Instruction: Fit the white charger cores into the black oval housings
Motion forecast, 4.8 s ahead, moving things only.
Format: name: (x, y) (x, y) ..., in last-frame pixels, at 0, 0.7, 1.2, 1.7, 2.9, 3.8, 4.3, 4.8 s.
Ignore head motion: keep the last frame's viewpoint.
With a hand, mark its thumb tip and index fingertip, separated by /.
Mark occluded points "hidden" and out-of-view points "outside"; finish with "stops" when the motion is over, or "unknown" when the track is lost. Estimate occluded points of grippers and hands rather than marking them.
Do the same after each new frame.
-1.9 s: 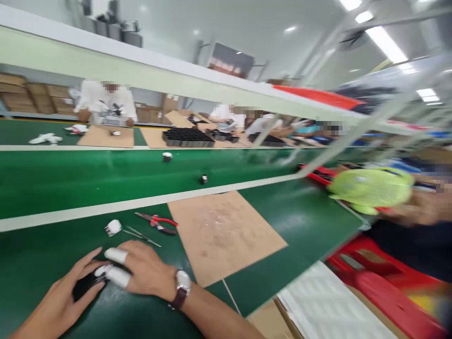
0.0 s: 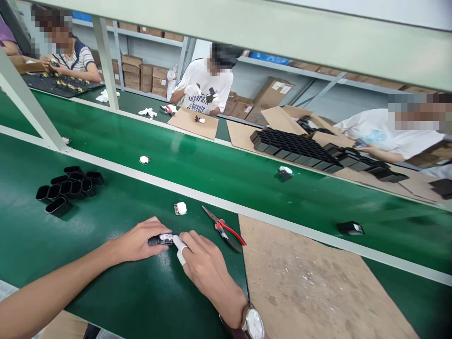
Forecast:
black oval housing: (158, 240) (157, 240) (161, 240) (172, 239) (174, 240) (177, 239) (181, 241) (212, 253)
white charger core: (165, 237) (166, 237) (167, 237) (180, 237) (182, 236) (184, 237) (189, 240) hidden
metal tweezers: (174, 239) (177, 237) (185, 230) (191, 224) (175, 239) (176, 238) (192, 225) (191, 222)
left hand: (168, 247)/(175, 238) (167, 248)/(176, 237) (166, 250)/(173, 230) (164, 245)/(169, 231) (166, 241)/(173, 231) (166, 243)/(171, 227) (164, 243)/(174, 233) (168, 231)/(168, 230)
right hand: (189, 249)/(186, 263) (192, 246)/(185, 253) (200, 237)/(190, 231) (205, 236)/(196, 222) (196, 255)/(187, 264) (195, 252)/(187, 259) (208, 241)/(198, 234) (197, 238)/(191, 233)

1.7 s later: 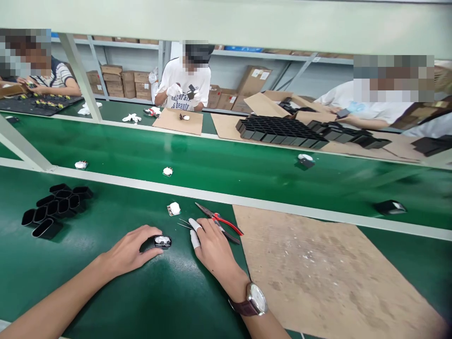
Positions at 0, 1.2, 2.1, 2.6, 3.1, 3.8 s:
black oval housing: (155, 244) (152, 246) (155, 244) (162, 246) (201, 261) (156, 170)
metal tweezers: (186, 224) (169, 242) (171, 241) (188, 224) (187, 222) hidden
left hand: (160, 250)/(162, 235) (160, 246)/(164, 234) (160, 247)/(162, 231) (159, 248)/(166, 236) (160, 236)/(160, 234) (143, 167)/(141, 163)
right hand: (200, 233)/(190, 221) (190, 255)/(183, 266) (189, 252)/(183, 261) (204, 238)/(194, 232) (193, 237)/(186, 233) (195, 227)/(188, 217)

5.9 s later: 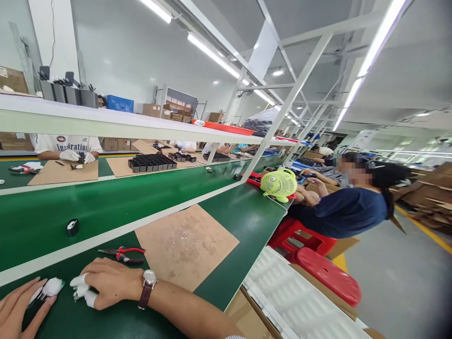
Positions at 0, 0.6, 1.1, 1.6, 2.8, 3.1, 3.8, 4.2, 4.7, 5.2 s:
white charger core: (80, 291) (55, 306) (34, 321) (37, 309) outside outside (8, 321) (7, 316) (21, 314) outside
black oval housing: hidden hidden hidden outside outside outside (13, 335) (4, 334) (21, 325) (4, 321)
right hand: (89, 298)/(85, 288) (87, 297)/(79, 284) (90, 298)/(81, 292) (87, 298)/(79, 285) (74, 316)/(61, 294) (72, 321)/(54, 304) (64, 337)/(51, 333) (65, 332)/(52, 318) (67, 328)/(47, 325) (95, 287)/(79, 282)

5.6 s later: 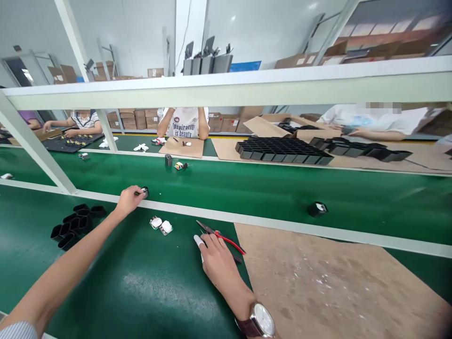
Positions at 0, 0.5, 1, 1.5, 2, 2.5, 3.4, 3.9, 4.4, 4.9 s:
white charger core: (166, 227) (166, 227) (163, 228) (174, 248) (180, 252) (178, 246) (165, 249) (163, 249) (168, 245) (171, 247)
white charger core: (144, 190) (268, 208) stops
black oval housing: (145, 193) (266, 212) stops
black oval housing: hidden hidden (70, 227) (73, 232) (150, 253) (158, 245) (161, 250) (157, 255) (164, 250) (168, 253)
left hand: (145, 194)/(144, 196) (108, 196)/(102, 193) (107, 216)/(108, 221) (100, 230)/(103, 219) (157, 249)/(150, 251) (163, 261)/(166, 231) (166, 265)/(175, 241) (167, 267)/(173, 253) (167, 266)/(171, 266) (169, 266)/(171, 266)
right hand: (208, 248)/(196, 236) (192, 248)/(184, 237) (164, 231)/(161, 222) (184, 257)/(170, 241) (184, 259)/(178, 249) (186, 255)/(181, 240) (179, 266)/(171, 254) (178, 265)/(170, 256) (178, 266)/(170, 258) (181, 261)/(173, 248)

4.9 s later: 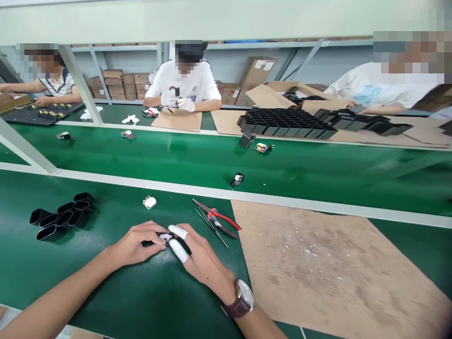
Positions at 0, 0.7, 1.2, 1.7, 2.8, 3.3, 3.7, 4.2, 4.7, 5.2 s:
white charger core: (165, 237) (217, 209) (256, 187) stops
white charger core: (149, 202) (149, 202) (149, 202) (170, 228) (165, 239) (165, 239) (165, 240) (166, 240) (159, 240) (158, 239)
black oval housing: (162, 240) (109, 174) (255, 192) stops
black oval housing: hidden hidden (86, 194) (144, 232) (151, 237) (154, 239) (155, 238) (156, 239) (152, 242) (157, 244)
left hand: (164, 246)/(167, 246) (119, 169)/(119, 168) (100, 191)/(98, 188) (151, 242)/(162, 216) (159, 243)/(165, 221) (158, 243)/(167, 224) (159, 244)/(167, 225) (160, 246)/(169, 228) (162, 250)/(168, 230) (147, 191)/(146, 177)
right hand: (176, 241)/(167, 228) (180, 238)/(171, 231) (154, 215)/(151, 204) (175, 233)/(168, 216) (172, 245)/(169, 225) (173, 245)/(165, 226) (174, 246)/(166, 228) (171, 247)/(166, 230) (163, 252)/(159, 244) (168, 247)/(156, 231)

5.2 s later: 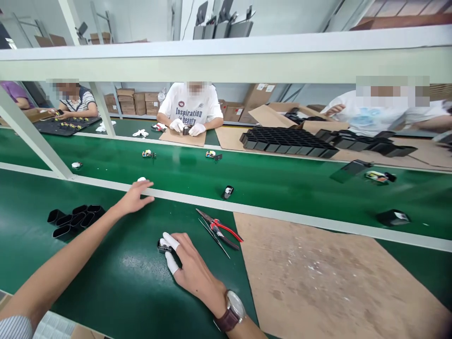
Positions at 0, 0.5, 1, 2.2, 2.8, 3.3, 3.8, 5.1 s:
metal tweezers: (214, 238) (214, 238) (214, 238) (176, 240) (171, 243) (168, 243) (170, 242) (182, 231)
white charger core: (142, 181) (157, 203) (155, 211) stops
left hand: (154, 199)/(154, 186) (161, 206)/(161, 197) (166, 259)/(172, 233) (166, 255)/(170, 232) (164, 254)/(170, 230) (165, 253)/(171, 232) (166, 252)/(171, 231) (165, 238)/(163, 237)
right hand: (172, 253)/(162, 236) (173, 257)/(164, 252) (173, 254)/(166, 238) (193, 250)/(185, 256) (184, 247)/(177, 254) (182, 250)/(178, 260) (189, 250)/(180, 257) (193, 239)/(186, 227)

